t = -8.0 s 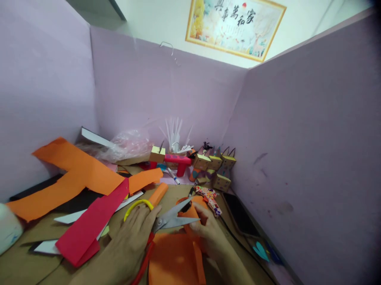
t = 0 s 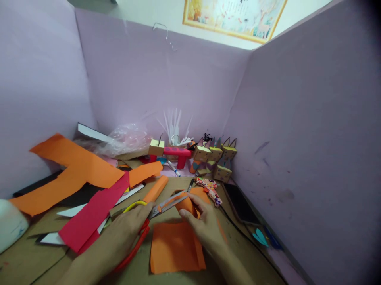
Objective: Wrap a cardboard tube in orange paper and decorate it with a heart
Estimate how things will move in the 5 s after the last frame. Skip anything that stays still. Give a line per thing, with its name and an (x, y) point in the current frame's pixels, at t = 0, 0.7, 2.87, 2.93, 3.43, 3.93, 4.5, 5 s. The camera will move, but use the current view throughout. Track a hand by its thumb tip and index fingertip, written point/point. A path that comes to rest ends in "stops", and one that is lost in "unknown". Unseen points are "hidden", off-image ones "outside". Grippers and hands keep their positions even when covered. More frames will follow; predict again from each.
scissors with yellow and red handles: (152, 213) (153, 212) (95, 189) (96, 185) (61, 188) (66, 192) stops
wide orange-wrapped tube: (185, 204) (188, 203) (195, 195) (199, 196) (197, 198) (249, 209) (250, 216) (216, 228)
creased orange paper piece: (176, 247) (176, 247) (176, 247) (176, 247) (176, 247) (184, 246) (185, 252) (141, 250)
left hand: (142, 222)/(158, 207) (143, 222)/(158, 210) (97, 192)/(96, 190) (92, 192)/(91, 191) (77, 192)/(63, 189) (169, 239)/(173, 228) (177, 256)/(179, 247) unknown
right hand: (181, 211)/(178, 195) (183, 209)/(182, 194) (199, 193)/(193, 189) (200, 193)/(193, 188) (200, 193)/(193, 187) (258, 211)/(254, 197) (258, 216)/(252, 199) (220, 221)/(217, 202)

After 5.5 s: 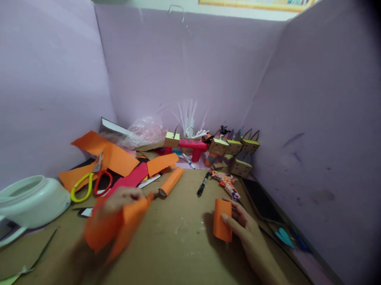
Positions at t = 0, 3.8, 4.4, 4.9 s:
scissors with yellow and red handles: (94, 177) (74, 159) (55, 153) (59, 154)
large T-shaped orange paper: (107, 155) (105, 157) (123, 110) (127, 126)
creased orange paper piece: (119, 224) (142, 261) stops
red paper piece: (128, 181) (128, 181) (128, 181) (106, 194)
left hand: (147, 207)/(146, 217) (77, 168)/(68, 161) (58, 163)/(48, 155) (61, 165)/(55, 157)
right hand: (222, 212)/(221, 199) (116, 163)/(122, 158) (132, 104)/(129, 105) (131, 180)/(112, 172)

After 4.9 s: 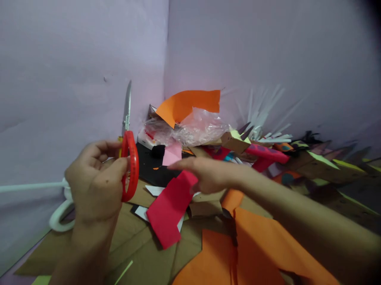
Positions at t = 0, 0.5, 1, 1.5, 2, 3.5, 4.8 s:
scissors with yellow and red handles: (127, 142) (144, 147) (161, 157) (151, 172) stops
wide orange-wrapped tube: hidden outside outside outside outside (260, 181) (260, 181)
bare cardboard tube: (205, 209) (205, 209) (205, 209) (208, 198) (236, 223) (267, 241) hidden
creased orange paper piece: (208, 264) (208, 264) (208, 264) (208, 264) (208, 264) (208, 264) (201, 154)
L-shaped orange paper piece: (268, 247) (268, 247) (268, 247) (268, 247) (268, 247) (259, 259) hidden
red paper piece: (171, 206) (179, 139) (186, 155) stops
left hand: (127, 158)/(122, 145) (147, 158)/(139, 149) (178, 174)/(170, 168) (201, 205)/(200, 195) (244, 229)/(227, 218) (254, 244)/(257, 240) unknown
right hand: (194, 188)/(170, 169) (202, 148)/(195, 134) outside/(303, 262) outside outside/(336, 271) (344, 263)/(328, 256) (220, 137)/(218, 125)

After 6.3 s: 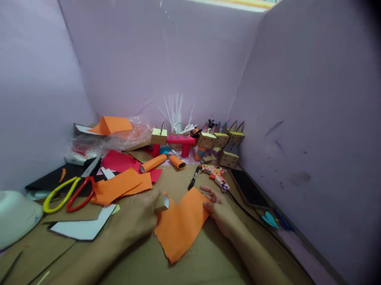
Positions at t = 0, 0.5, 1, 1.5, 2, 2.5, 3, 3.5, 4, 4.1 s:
bare cardboard tube: (161, 203) (138, 177) (183, 251) (160, 198) (167, 203) (167, 195) (177, 215) (175, 226) (173, 229) (173, 229)
L-shaped orange paper piece: (180, 223) (178, 226) (186, 218) (181, 221) (187, 226) (181, 224) (182, 233) (182, 233) (169, 241) (169, 242)
left hand: (154, 209)/(156, 208) (136, 183)/(136, 182) (173, 253)/(184, 243) (161, 205)/(161, 206) (166, 211)/(167, 207) (167, 198)/(168, 189) (173, 217)/(179, 203) (176, 234)/(180, 220) (146, 256)/(155, 251) (150, 256)/(156, 254)
right hand: (204, 207)/(201, 188) (210, 212)/(200, 191) (210, 215)/(200, 195) (212, 221)/(201, 199) (215, 218)/(211, 201) (219, 222)/(218, 208) (193, 257)/(190, 244) (185, 258)/(182, 233) (184, 249)/(181, 228) (184, 248)/(180, 227)

